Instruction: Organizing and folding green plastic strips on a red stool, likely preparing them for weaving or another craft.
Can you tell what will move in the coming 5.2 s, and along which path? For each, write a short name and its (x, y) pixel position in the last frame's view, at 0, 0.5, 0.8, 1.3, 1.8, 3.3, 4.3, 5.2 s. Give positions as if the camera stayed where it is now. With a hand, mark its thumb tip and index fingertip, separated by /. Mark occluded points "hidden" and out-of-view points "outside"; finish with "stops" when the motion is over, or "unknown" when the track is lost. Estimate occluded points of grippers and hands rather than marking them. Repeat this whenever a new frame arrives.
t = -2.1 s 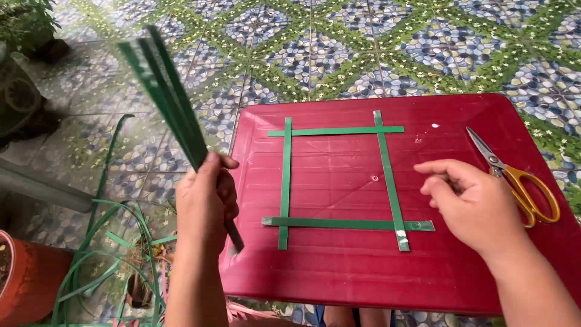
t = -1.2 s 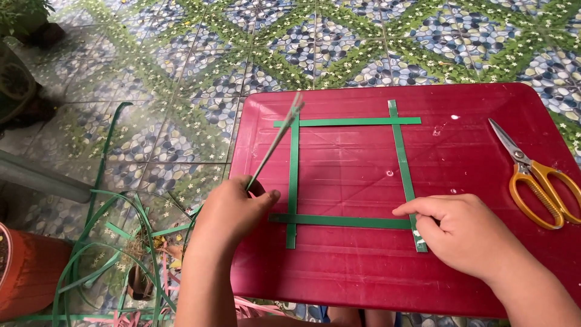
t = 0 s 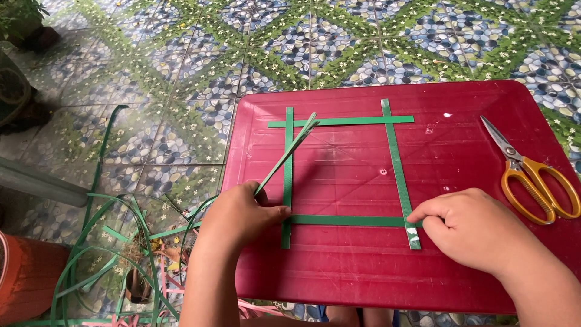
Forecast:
bundle of green plastic strips: (273, 172) (255, 153) (251, 145) (245, 142) (246, 139) (258, 141) stops
left hand: (286, 212)/(262, 212) (269, 183)/(249, 200) (267, 176)/(244, 195) (263, 173)/(241, 191) (262, 172)/(241, 192) (274, 176)/(251, 194) (271, 174)/(246, 194) (273, 176)/(250, 196)
right hand: (436, 215)/(411, 223) (433, 216)/(410, 224) (426, 205)/(399, 205) (303, 130)/(286, 115) (395, 135)/(384, 116) (431, 214)/(409, 224) (417, 127)/(397, 123) (425, 131)/(404, 113)

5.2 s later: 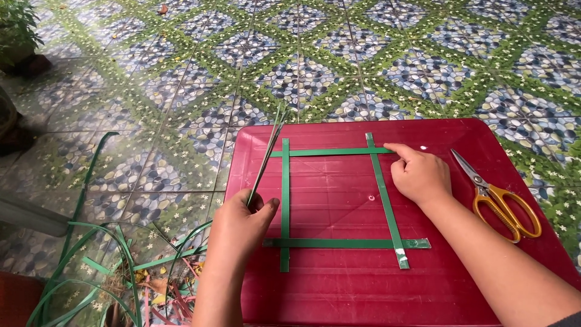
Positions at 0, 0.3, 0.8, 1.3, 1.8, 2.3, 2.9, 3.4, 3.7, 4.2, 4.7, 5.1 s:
bundle of green plastic strips: (261, 171) (263, 171) (260, 171) (260, 172) (259, 171) (260, 170) (252, 171) (258, 180) (326, 201) (341, 206) (279, 187) (255, 183)
green plastic strip: hidden hidden hidden hidden hidden hidden hidden hidden (333, 195) (350, 201) (381, 182) (388, 168)
left hand: (274, 202)/(253, 221) (275, 202)/(255, 220) (274, 202)/(252, 219) (274, 202)/(253, 219) (273, 201)/(251, 219) (272, 201)/(250, 219) (267, 194)/(258, 209) (265, 190)/(279, 181) (335, 206)/(340, 198) (356, 217)/(360, 204) (290, 202)/(303, 192) (266, 185)/(280, 190)
right hand: (405, 162)/(387, 146) (403, 163)/(385, 145) (402, 163)/(384, 145) (401, 163)/(383, 146) (402, 173)/(382, 171) (394, 148)/(378, 136) (496, 172)/(469, 140) (448, 199)/(426, 183) (413, 207)/(394, 200) (350, 248)/(358, 256) (380, 221)/(389, 237) (400, 208)/(389, 204)

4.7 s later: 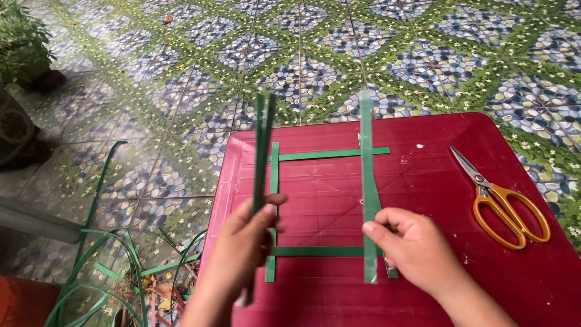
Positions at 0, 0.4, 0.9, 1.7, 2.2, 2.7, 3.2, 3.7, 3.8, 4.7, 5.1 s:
bundle of green plastic strips: (259, 195) (234, 191) (301, 202) (295, 201) (315, 207) (324, 210) (335, 209) (331, 207) (330, 206) (316, 218) (313, 222)
green plastic strip: (368, 186) (374, 172) (311, 200) hidden hidden hidden hidden hidden hidden hidden hidden
left hand: (270, 210)/(285, 200) (244, 193)/(261, 198) (312, 211)/(314, 227) (305, 208)/(313, 209) (336, 227)/(336, 237) (341, 237)/(342, 240) (352, 248)/(329, 249) (341, 244)/(335, 247) (340, 245)/(333, 247) (324, 227)/(337, 217) (323, 223)/(333, 211)
right hand: (367, 227)/(377, 245) (388, 214)/(377, 210) (326, 260)/(316, 254) (323, 268)/(314, 247) (330, 266)/(324, 218) (330, 264)/(332, 266) (334, 270)/(334, 275) (333, 272)/(332, 269) (333, 272)/(329, 267) (326, 270)/(352, 284) (334, 260)/(321, 229)

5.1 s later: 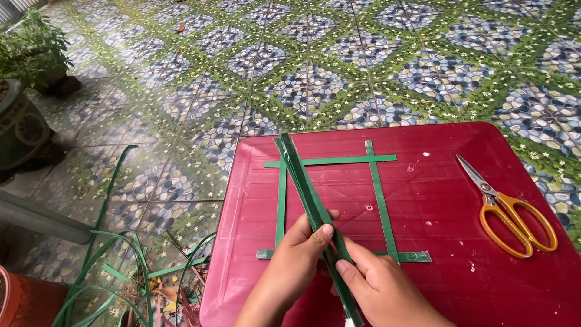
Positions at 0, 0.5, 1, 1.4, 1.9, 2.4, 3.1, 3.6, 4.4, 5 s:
bundle of green plastic strips: (320, 225) (326, 230) (326, 228) (326, 228) (328, 228) (331, 229) (336, 223) (337, 220) (350, 210) (403, 186)
green plastic strip: hidden hidden hidden hidden (312, 221) (316, 222) (322, 220) (322, 219) (318, 219) (305, 203)
left hand: (330, 226)/(340, 215) (333, 230)/(341, 216) (333, 230)/(344, 217) (334, 230)/(344, 215) (338, 232)/(331, 238) (336, 231)/(336, 237) (340, 240)/(341, 236) (340, 240)/(344, 233) (340, 233)/(344, 213) (319, 216)/(334, 212)
right hand: (341, 263)/(327, 232) (340, 264)/(333, 222) (339, 262)/(331, 228) (342, 257)/(327, 235) (342, 257)/(359, 279) (343, 256)/(356, 276) (347, 253)/(351, 268) (347, 253)/(344, 264) (357, 244)/(347, 249) (397, 231)/(391, 225)

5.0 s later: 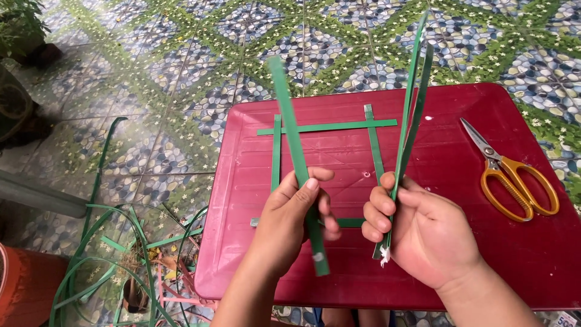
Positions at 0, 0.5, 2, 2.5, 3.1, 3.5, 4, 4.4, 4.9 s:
bundle of green plastic strips: (406, 145) (449, 129) (448, 154) (449, 154) (429, 151) (427, 152) (424, 159) stops
green plastic strip: (300, 166) (368, 171) (365, 173) (366, 181) (383, 177) (391, 176) (392, 178) stops
left hand: (315, 180)/(331, 176) (376, 237)/(365, 232) (360, 229)/(354, 237) (366, 240)/(360, 249) (387, 243)/(376, 256) (374, 250)/(377, 260) (385, 261)/(393, 259) (385, 260)/(392, 260) (392, 261)/(396, 261)
right hand: (397, 194)/(390, 188) (407, 182)/(405, 172) (412, 202)/(420, 190) (418, 198)/(424, 190) (394, 195)/(378, 186) (398, 181)/(373, 187) (401, 181)/(375, 187) (406, 179)/(377, 182) (409, 179)/(381, 181)

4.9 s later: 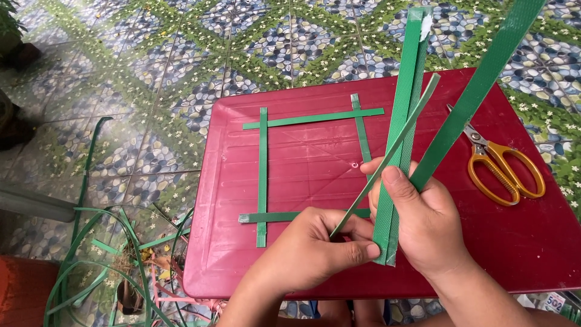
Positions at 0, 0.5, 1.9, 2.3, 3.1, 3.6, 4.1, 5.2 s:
bundle of green plastic strips: (409, 145) (393, 140) (396, 144) (396, 145) (394, 145) (394, 145) (392, 147) (377, 162)
green plastic strip: (379, 170) (358, 158) (367, 169) (367, 169) (365, 170) (365, 172) (366, 176) (307, 180)
left hand: (378, 251)/(382, 251) (370, 234)/(363, 237) (362, 242)/(358, 237) (361, 243)/(357, 238) (359, 242)/(355, 237) (359, 243)/(354, 238) (362, 243)/(355, 240) (312, 197)/(336, 191)
right hand: (393, 168)/(365, 171) (399, 171)/(359, 174) (386, 169)/(344, 179) (385, 171)/(345, 178) (382, 170)/(343, 178) (383, 172)/(343, 180) (376, 174)/(343, 190) (364, 177)/(365, 209)

